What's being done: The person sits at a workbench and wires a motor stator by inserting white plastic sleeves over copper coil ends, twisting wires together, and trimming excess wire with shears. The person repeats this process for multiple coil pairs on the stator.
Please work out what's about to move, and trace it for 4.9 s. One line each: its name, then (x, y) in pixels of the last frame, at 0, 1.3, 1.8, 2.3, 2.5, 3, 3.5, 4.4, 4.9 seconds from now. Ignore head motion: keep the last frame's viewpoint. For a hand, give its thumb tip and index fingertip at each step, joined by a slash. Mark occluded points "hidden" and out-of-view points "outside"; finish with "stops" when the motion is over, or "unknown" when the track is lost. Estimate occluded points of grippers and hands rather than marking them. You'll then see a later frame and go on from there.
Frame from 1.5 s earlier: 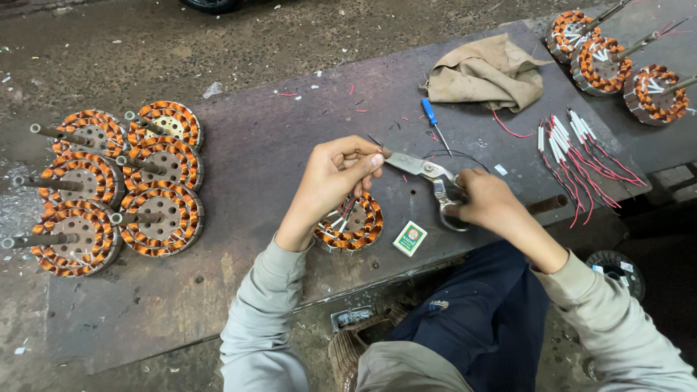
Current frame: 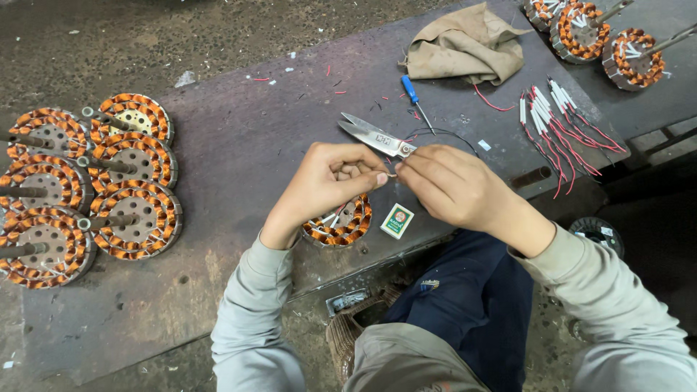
red lead wire: (376, 176) (393, 184) (384, 180) (383, 185) (386, 186) (384, 185) (391, 188) (391, 191) (392, 194)
left hand: (383, 179)/(384, 175) (395, 188)/(396, 180) (388, 189)/(394, 174) (391, 192)/(392, 181) (397, 194)/(396, 178) (390, 193)/(396, 179) (400, 197)/(404, 180) (394, 198)/(400, 184) (395, 197)/(396, 188)
right hand: (411, 182)/(401, 166) (413, 190)/(414, 179) (414, 193)/(418, 180) (410, 199)/(410, 184) (409, 188)/(412, 185) (414, 196)/(417, 182) (402, 201)/(409, 189) (411, 196)/(417, 189) (412, 201)/(418, 190)

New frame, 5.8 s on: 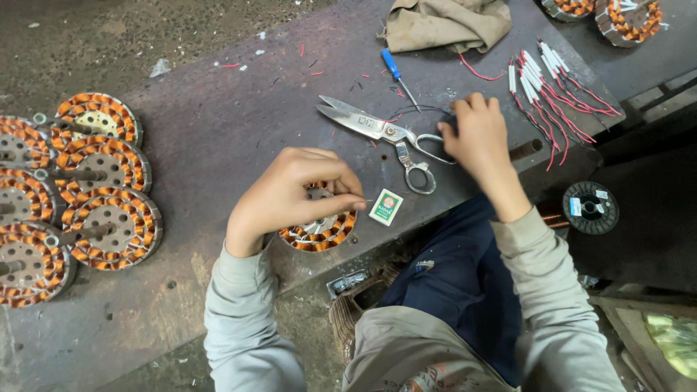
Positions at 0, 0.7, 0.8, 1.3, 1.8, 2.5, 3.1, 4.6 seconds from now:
thin black wire: (431, 108) (418, 123) (419, 133) (427, 276) outside outside outside (345, 347)
left hand: (361, 206)/(359, 195) (290, 188)/(299, 182) (280, 186)/(290, 182) (380, 283)/(351, 250) (397, 279)/(395, 274) (357, 263)/(352, 263) (366, 281)/(349, 278) (331, 262)/(320, 262)
right hand: (442, 123)/(453, 107) (449, 125)/(455, 124) (454, 120)/(459, 120) (417, 210)/(425, 193) (457, 240)/(471, 231) (490, 270)/(476, 234) (388, 259)/(433, 226) (428, 230)/(482, 183)

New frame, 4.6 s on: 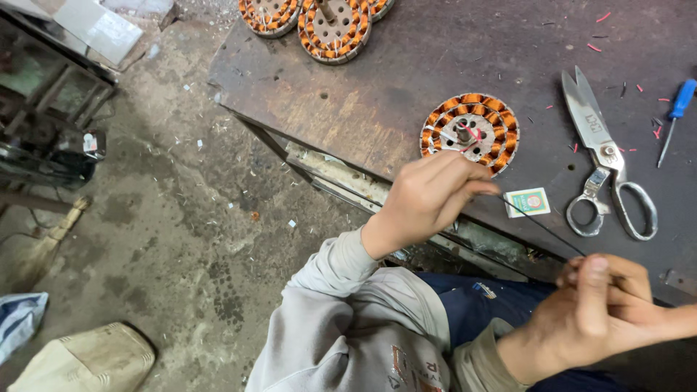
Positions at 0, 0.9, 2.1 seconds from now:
thin black wire: (541, 225) (491, 231) (566, 177)
red lead wire: (473, 133) (473, 133) (551, 134)
left hand: (488, 189)/(482, 179) (467, 196)/(456, 157) (475, 169)/(472, 153)
right hand: (592, 261)/outside (508, 242)/(516, 234) (592, 195)/(604, 198)

